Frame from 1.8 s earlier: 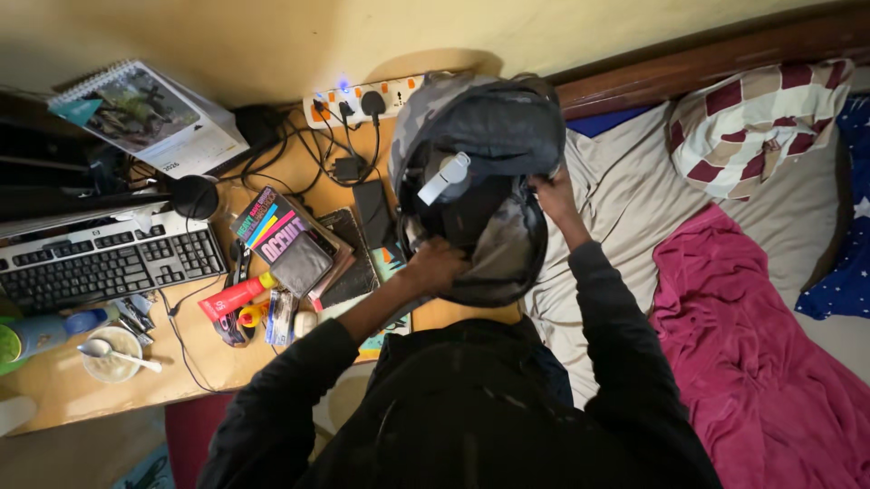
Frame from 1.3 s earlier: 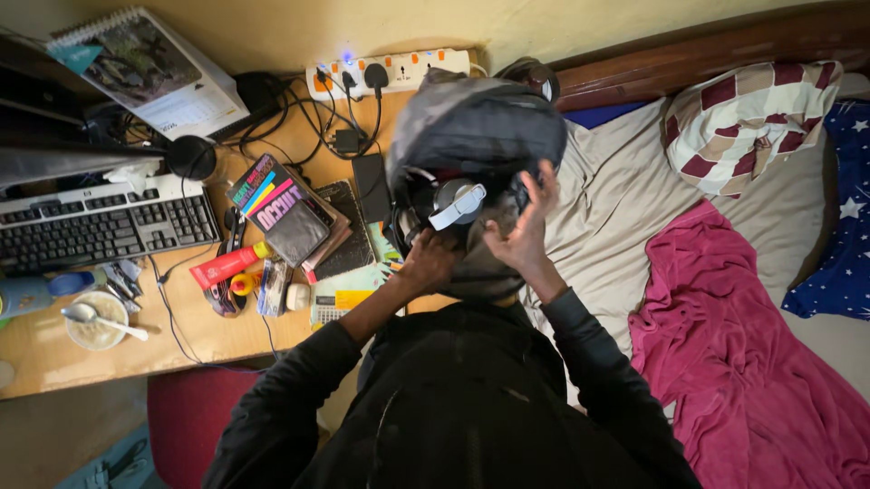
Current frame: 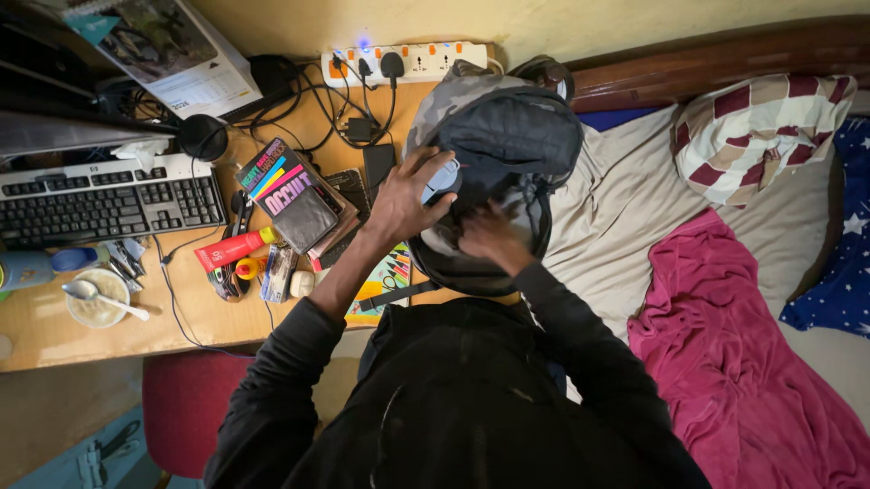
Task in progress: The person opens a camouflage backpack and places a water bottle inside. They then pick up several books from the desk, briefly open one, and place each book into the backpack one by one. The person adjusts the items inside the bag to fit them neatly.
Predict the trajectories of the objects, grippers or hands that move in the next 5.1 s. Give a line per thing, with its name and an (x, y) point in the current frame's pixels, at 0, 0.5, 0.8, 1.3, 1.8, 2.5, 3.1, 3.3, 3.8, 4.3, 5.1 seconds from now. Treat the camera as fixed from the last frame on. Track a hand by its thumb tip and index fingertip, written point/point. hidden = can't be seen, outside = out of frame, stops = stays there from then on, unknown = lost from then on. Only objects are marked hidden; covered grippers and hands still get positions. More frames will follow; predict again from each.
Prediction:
camouflage backpack: (489, 179) (489, 183) (475, 186) (475, 186) (466, 190) (470, 184) (474, 172) (472, 173) (474, 168) (476, 168) (485, 158)
black water bottle with grey lid: (440, 179) (443, 178) (418, 175) stops
dark book with cream page edges: hidden hidden hidden hidden hidden hidden (464, 194) (463, 193) (449, 154) (470, 150) (498, 147)
left hand: (451, 199)/(450, 151) (459, 200)/(455, 139) (450, 197)/(429, 131) (320, 261)/(348, 238) (462, 263)/(447, 215) (446, 265)/(454, 251) (496, 265)/(487, 247) (514, 250)/(507, 223) (526, 253)/(538, 222) (472, 240)/(481, 202) (319, 302)/(313, 289)
right hand: (456, 230)/(464, 219) (459, 226)/(460, 203) (477, 222)/(477, 195) (461, 245)/(453, 222) (459, 211)/(443, 202) (454, 216)/(452, 198) (473, 203)/(470, 189) (473, 200)/(466, 184) (468, 169)/(447, 149) (494, 167)/(474, 141) (365, 283)/(352, 263)

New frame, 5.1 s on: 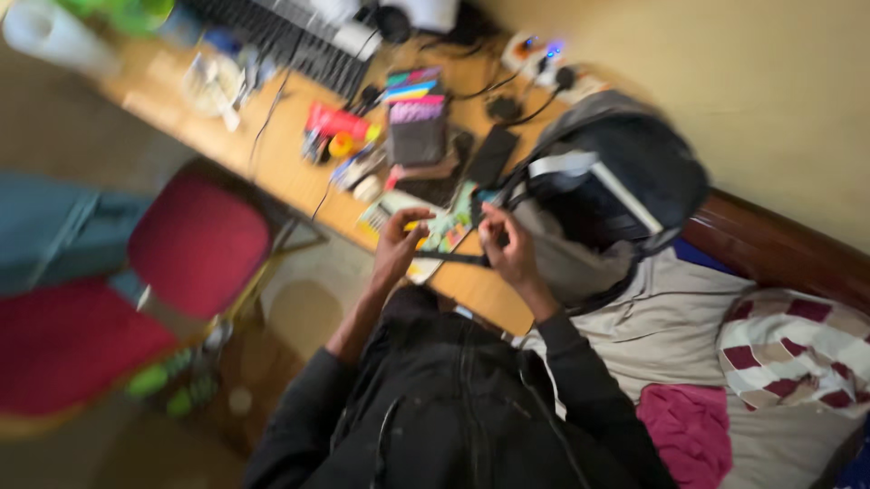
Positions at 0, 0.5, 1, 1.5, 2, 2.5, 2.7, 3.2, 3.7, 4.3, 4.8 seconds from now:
dark leather wallet: (417, 144) (412, 157) (428, 217) (429, 242) stops
Occult Explosion paperback: (416, 114) (416, 114) (416, 114) (428, 129) (438, 178) (438, 190) (452, 204) (437, 272) (460, 316) (480, 300) (515, 304)
left hand: (426, 223)/(428, 211) (396, 167)/(386, 135) (412, 202)/(412, 185) (407, 153)/(396, 129) (411, 165)/(415, 164) (398, 169)/(409, 150) (410, 198)/(430, 184) (431, 284)/(451, 284) (422, 297)/(442, 291) (429, 305)/(432, 284) (478, 320)/(485, 309)
right hand: (480, 231)/(483, 208) (415, 177)/(427, 156) (429, 213)/(444, 202) (431, 153)/(454, 140) (432, 173)/(447, 177) (455, 199)/(450, 195) (457, 217)/(447, 209) (467, 330)/(458, 312) (477, 347)/(470, 331) (467, 332)/(487, 316) (506, 350)/(520, 337)

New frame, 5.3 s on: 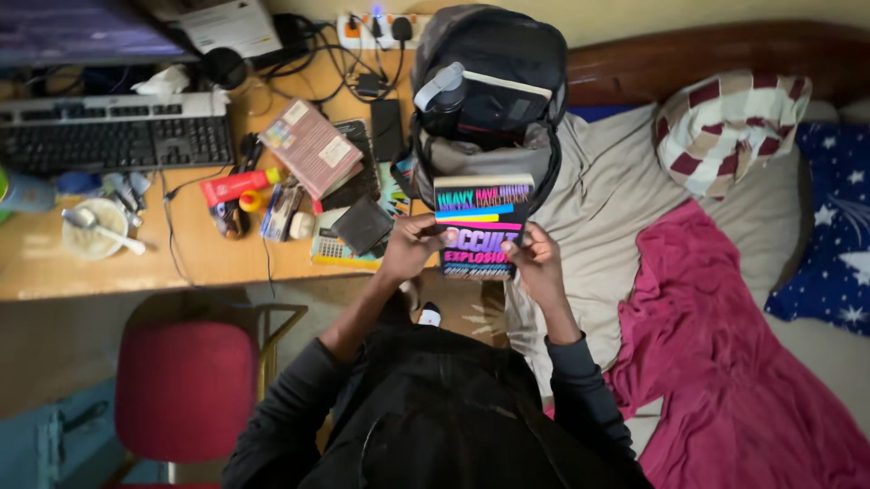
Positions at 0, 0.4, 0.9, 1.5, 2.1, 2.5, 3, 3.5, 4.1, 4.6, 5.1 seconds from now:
camouflage backpack: (487, 115) (487, 115) (498, 125) (502, 111) (499, 112) (496, 117) (487, 123) (486, 111) (490, 98) stops
dark book with cream page edges: (503, 90) (503, 90) (503, 90) (503, 90) (503, 90) (489, 80) (470, 85) (471, 69) (499, 57) stops
Occult Explosion paperback: (480, 228) (552, 167) (493, 101) (485, 111) (491, 105) (481, 108) (470, 113) (473, 90) (496, 93) stops
maroon Diary of a Wimpy Kid book: (311, 148) (311, 148) (311, 148) (311, 148) (311, 148) (311, 148) (311, 148) (311, 148) (311, 148) (311, 152) (339, 156)
left hand: (455, 237)/(462, 226) (494, 200)/(498, 160) (498, 168)/(505, 150) (498, 170)/(508, 154) (494, 169)/(501, 158) (508, 119)/(511, 128) (497, 112)/(506, 120) (514, 139)/(503, 125) (340, 180)/(330, 171) (312, 171)/(299, 175) (283, 161)/(311, 167)
right hand: (502, 244)/(506, 225) (567, 176)/(575, 164) (522, 88)/(510, 73) (512, 96)/(498, 81) (512, 100)/(497, 73) (513, 78)/(499, 62) (499, 79)/(482, 67) (494, 78)/(489, 48) (374, 162)/(364, 149) (327, 158)/(321, 124) (357, 157)/(359, 132)

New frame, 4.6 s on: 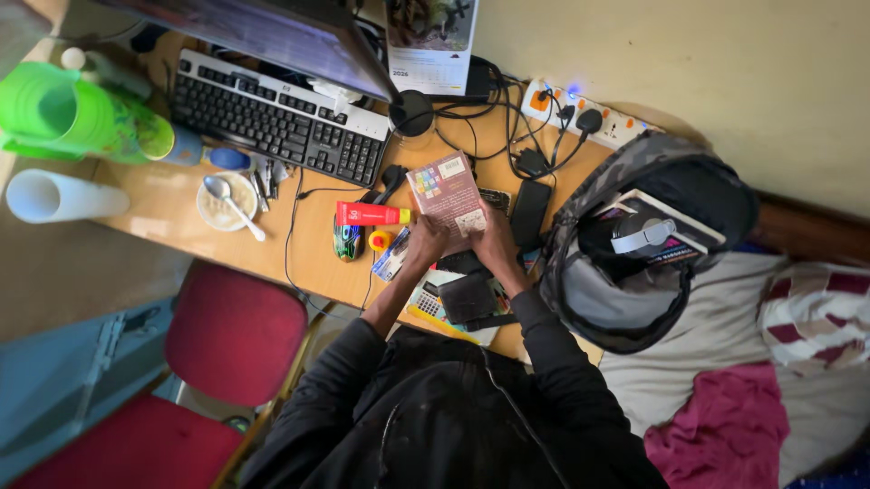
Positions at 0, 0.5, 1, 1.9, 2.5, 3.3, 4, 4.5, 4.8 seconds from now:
maroon Diary of a Wimpy Kid book: (447, 200) (477, 223) (516, 263) (567, 331) (538, 306) (521, 336) (525, 331) (559, 316) (535, 331)
left hand: (444, 224)/(428, 220) (428, 219)/(452, 233) (497, 279)/(506, 258) (562, 357)/(582, 356) (565, 378)/(576, 368) (528, 384)/(529, 365) (546, 407)/(553, 376) (560, 416)/(559, 357) (510, 376)/(540, 366)
right hand: (471, 230)/(480, 199) (504, 250)/(517, 225) (580, 303)/(610, 276) (634, 431)/(631, 396) (649, 476)/(652, 405) (600, 377)/(613, 341) (538, 382)/(543, 351) (540, 423)/(548, 376) (522, 459)/(542, 406)

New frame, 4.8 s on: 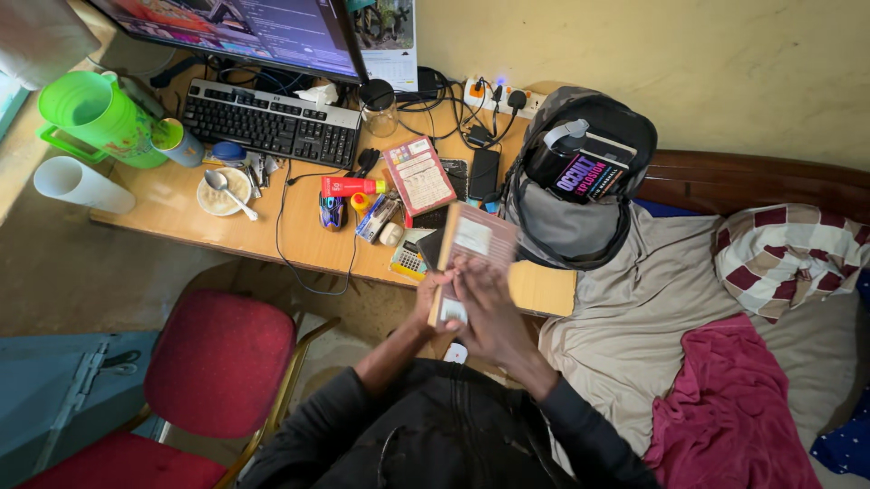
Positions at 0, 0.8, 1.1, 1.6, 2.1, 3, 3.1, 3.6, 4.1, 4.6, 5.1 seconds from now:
camouflage backpack: (580, 177) (580, 177) (580, 177) (580, 177) (580, 177) (562, 170) (563, 170) (564, 173) (561, 179) (556, 185) (555, 188)
dark book with cream page edges: (609, 141) (609, 141) (609, 141) (609, 141) (609, 141) (609, 141) (609, 141) (609, 141) (609, 141) (573, 128) (595, 124)
Occult Explosion paperback: (589, 173) (589, 173) (589, 173) (589, 173) (589, 173) (589, 173) (589, 173) (589, 173) (589, 173) (560, 153) (579, 145)
maroon Diary of a Wimpy Kid book: (473, 265) (499, 276) (562, 268) (572, 218) (644, 137) (599, 86) (596, 93) (598, 98) (613, 82) (600, 92) (605, 97)
left hand: (443, 272)/(468, 262) (485, 285)/(495, 270) (527, 272)/(532, 245) (536, 239)/(532, 229) (564, 203)/(563, 188) (552, 230)/(571, 219) (554, 227)/(575, 218) (556, 226)/(558, 220) (561, 231)/(547, 202) (560, 232)/(538, 200) (556, 231)/(549, 222)
right hand: (453, 319)/(464, 269) (531, 278)/(549, 245) (525, 299)/(533, 273) (559, 276)/(565, 259) (643, 200)/(654, 190) (587, 159)/(579, 144) (586, 165)/(575, 146) (591, 171)/(578, 146) (592, 162)/(588, 133) (578, 162)/(581, 133) (582, 168)/(584, 126)

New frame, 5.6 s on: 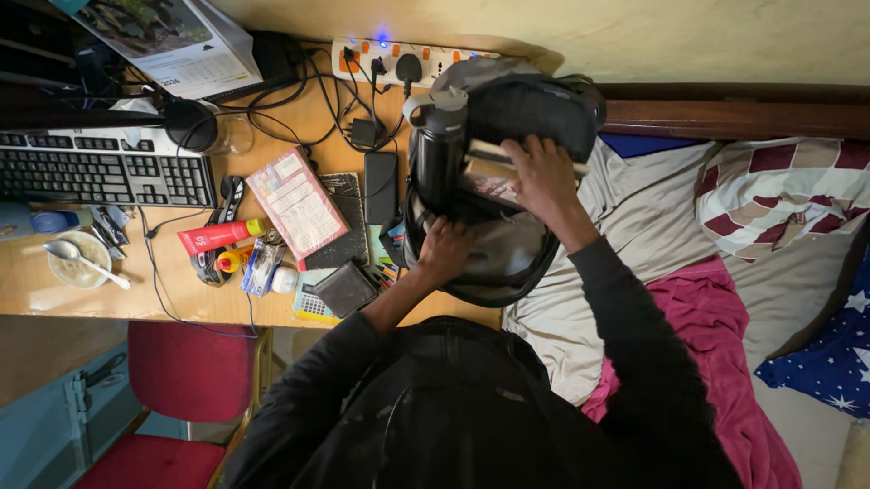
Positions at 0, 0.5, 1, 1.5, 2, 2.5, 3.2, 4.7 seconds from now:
camouflage backpack: (498, 183) (493, 179) (498, 187) (494, 185) (496, 179) (498, 179) (496, 178) (471, 194)
black water bottle with grey lid: (439, 141) (439, 141) (439, 141) (430, 155) (443, 177) (450, 190) (450, 195) (458, 194)
dark book with cream page edges: (517, 155) (494, 181) (520, 159) stops
Occult Explosion paperback: (503, 166) (489, 188) (520, 173) stops
maroon Diary of a Wimpy Kid book: (495, 179) (485, 196) (522, 188) stops
red and cream paperback: (296, 204) (296, 204) (296, 204) (296, 204) (296, 204) (296, 204) (296, 204) (275, 213)
left hand: (474, 254)/(472, 229) (487, 247)/(490, 202) (483, 256)/(478, 233) (461, 245)/(467, 231) (457, 243)/(466, 224) (455, 242)/(459, 234) (460, 245)/(457, 241) (302, 253)/(279, 237)
right hand: (509, 184)/(503, 143) (503, 199)/(493, 172) (447, 186)/(480, 104) (424, 175)/(440, 108) (434, 207)/(451, 151) (442, 225)/(457, 163) (439, 232)/(462, 147) (309, 236)/(318, 202)

